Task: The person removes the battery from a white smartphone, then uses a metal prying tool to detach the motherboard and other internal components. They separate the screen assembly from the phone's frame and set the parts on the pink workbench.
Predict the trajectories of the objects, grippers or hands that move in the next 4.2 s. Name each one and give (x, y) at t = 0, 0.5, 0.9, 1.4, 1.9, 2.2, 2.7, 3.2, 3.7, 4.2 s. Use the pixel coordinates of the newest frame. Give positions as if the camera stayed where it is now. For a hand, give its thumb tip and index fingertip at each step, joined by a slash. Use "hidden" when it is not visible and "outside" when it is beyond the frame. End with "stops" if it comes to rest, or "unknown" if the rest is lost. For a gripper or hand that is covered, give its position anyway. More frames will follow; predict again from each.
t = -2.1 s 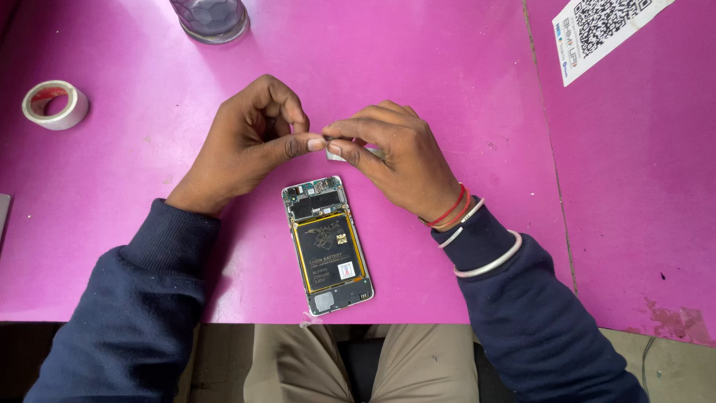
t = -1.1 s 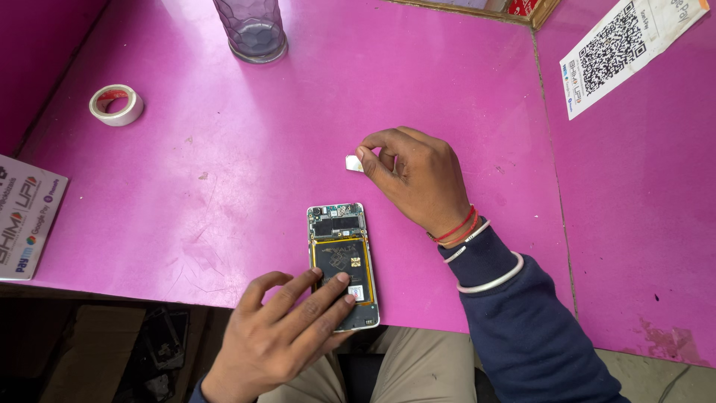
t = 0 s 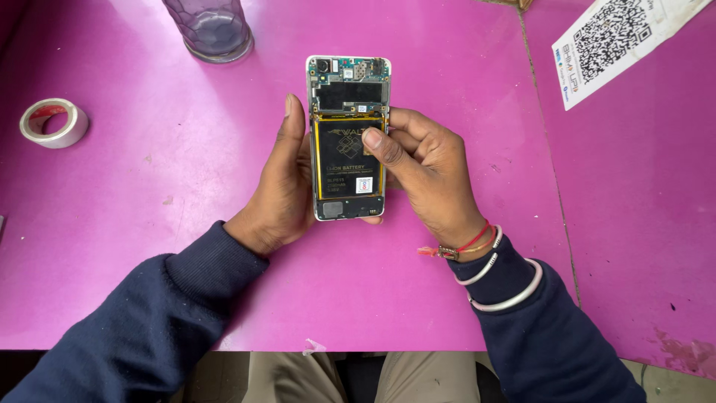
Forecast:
white smartphone: (348, 139) (354, 147) (301, 206) (264, 284) (243, 278) (220, 285) (266, 274) (249, 289) (194, 318) (232, 299)
black battery with yellow edges: (349, 158) (356, 164) (304, 217) (272, 298) (336, 263) (363, 256) (371, 262) stops
left hand: (283, 103)/(372, 123) (265, 112)/(382, 126) (204, 181)/(326, 177) (154, 313)/(285, 252) (134, 311)/(258, 238) (115, 311)/(246, 239) (258, 287)/(243, 232) (230, 322)/(254, 236) (146, 335)/(241, 244) (186, 314)/(252, 256)
right hand: (374, 136)/(360, 121) (397, 136)/(387, 109) (339, 188)/(334, 163) (297, 269)/(295, 252) (370, 247)/(369, 218) (373, 230)/(387, 189) (401, 206)/(408, 193) (401, 208)/(406, 195) (410, 205)/(415, 194) (382, 233)/(385, 211)

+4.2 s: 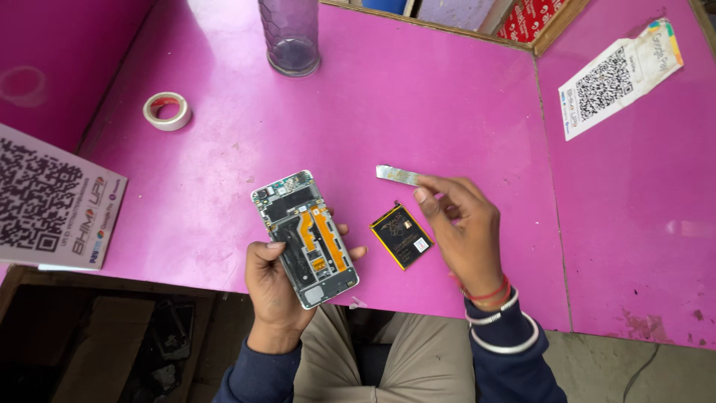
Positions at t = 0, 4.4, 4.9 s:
white smartphone: (304, 238) hidden (321, 224)
left hand: (277, 241)/(320, 208) outside outside

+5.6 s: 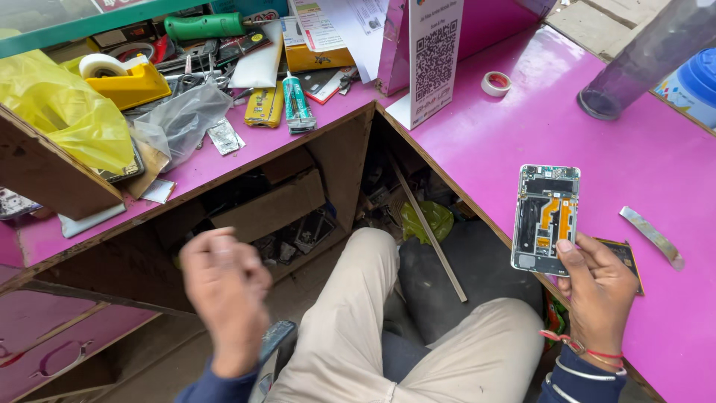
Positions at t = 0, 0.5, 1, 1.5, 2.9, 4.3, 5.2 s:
white smartphone: (546, 219) (498, 238) (473, 269) (467, 275) (507, 294) (563, 277) (559, 295)
black battery with yellow edges: (622, 262) (622, 262) (632, 248) (672, 288) (649, 244) stops
metal tweezers: hidden (473, 272) hidden hidden hidden (595, 228) (595, 228)
small thin metal blade: hidden hidden hidden hidden (624, 213) (642, 334) (547, 297)
left hand: (224, 249)/(226, 237) (442, 221)/(482, 232) (430, 219)/(497, 244) (424, 228)/(487, 247) (465, 239)/(537, 272) (530, 215)/(607, 260) (545, 254)/(588, 291)
right hand: (562, 244)/(564, 229) (525, 266)/(518, 251) (594, 275)/(615, 268) (656, 310)/(666, 302) (589, 327)/(593, 320) (615, 349)/(639, 338) (550, 321)/(549, 309)

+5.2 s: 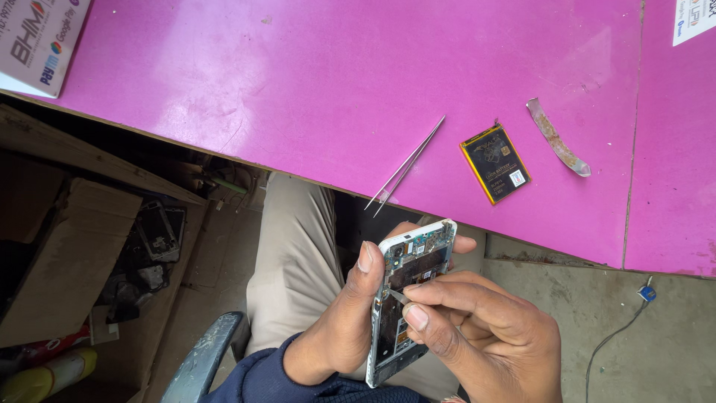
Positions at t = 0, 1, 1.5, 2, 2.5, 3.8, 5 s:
white smartphone: (409, 293) (415, 297) (408, 294) (410, 285) (402, 304) (399, 301) (381, 304)
small thin metal blade: (398, 297) (404, 293) (418, 276) (433, 254) (452, 228) (498, 255) (468, 228)
left hand: (360, 241)/(452, 246) (375, 239)/(462, 243) (360, 231)/(449, 237) (359, 226)/(449, 234) (354, 222)/(443, 244) (361, 235)/(440, 239) (340, 244)/(425, 258)
right hand: (419, 316)/(414, 293) (422, 309)/(415, 288) (405, 301)/(415, 279) (395, 319)/(406, 302) (406, 292)/(446, 235) (449, 331)/(495, 242) (419, 273)/(458, 241)

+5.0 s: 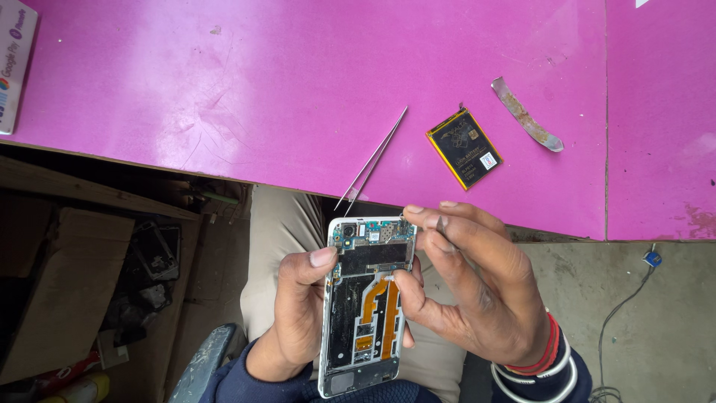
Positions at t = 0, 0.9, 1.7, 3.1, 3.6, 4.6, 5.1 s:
white smartphone: (366, 305) (370, 312) (368, 315) (363, 316) (365, 316) (361, 307) (383, 324)
small thin metal blade: (440, 224) (451, 258) (471, 263) (451, 261) (440, 265) (438, 218) (498, 257)
left hand: (322, 247)/(409, 256) (322, 282)/(431, 246) (335, 289)/(427, 264) (322, 276)/(419, 259) (321, 269)/(418, 261) (340, 221)/(422, 203) (344, 253)/(442, 238)
right hand: (403, 271)/(431, 238) (462, 263)/(471, 239) (463, 273)/(458, 255) (467, 261)/(446, 251) (468, 253)/(437, 253) (467, 214)/(439, 207) (501, 256)/(490, 238)

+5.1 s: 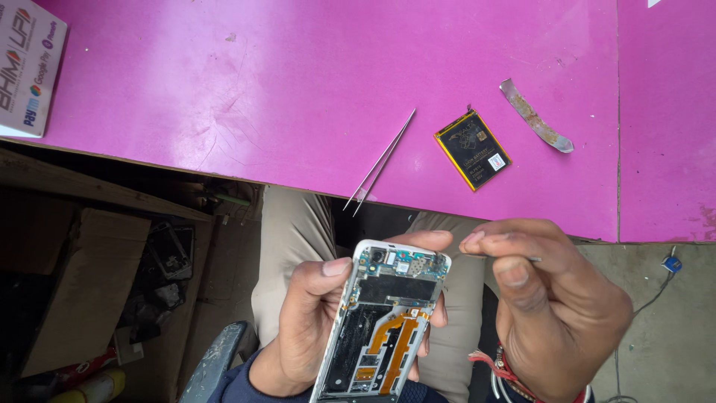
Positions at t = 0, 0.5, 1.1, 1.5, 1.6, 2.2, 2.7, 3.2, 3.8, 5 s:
white smartphone: (380, 325) (390, 341) (395, 345) (389, 345) (397, 345) (396, 348) (416, 358) (427, 357) (414, 349) (416, 354)
small thin metal blade: (498, 256) (450, 263) (439, 265) (442, 268) (427, 272) (424, 273) hidden hidden hidden (466, 322)
left hand: (340, 253)/(441, 237) (375, 276)/(445, 310) (381, 282)/(450, 327) (382, 283)/(451, 325) (382, 283)/(448, 332) (388, 282)/(468, 312) (391, 317)/(460, 354) (402, 327)/(474, 343) (393, 317)/(469, 304) (394, 317)/(468, 316)
right hand: (501, 255)/(490, 237) (442, 269)/(450, 230) (451, 267)/(443, 236) (444, 276)/(445, 244) (446, 271)/(438, 243) (442, 268)/(433, 256) (451, 309)/(447, 284) (477, 324)/(485, 293) (457, 346)/(470, 330) (483, 325)/(491, 295)

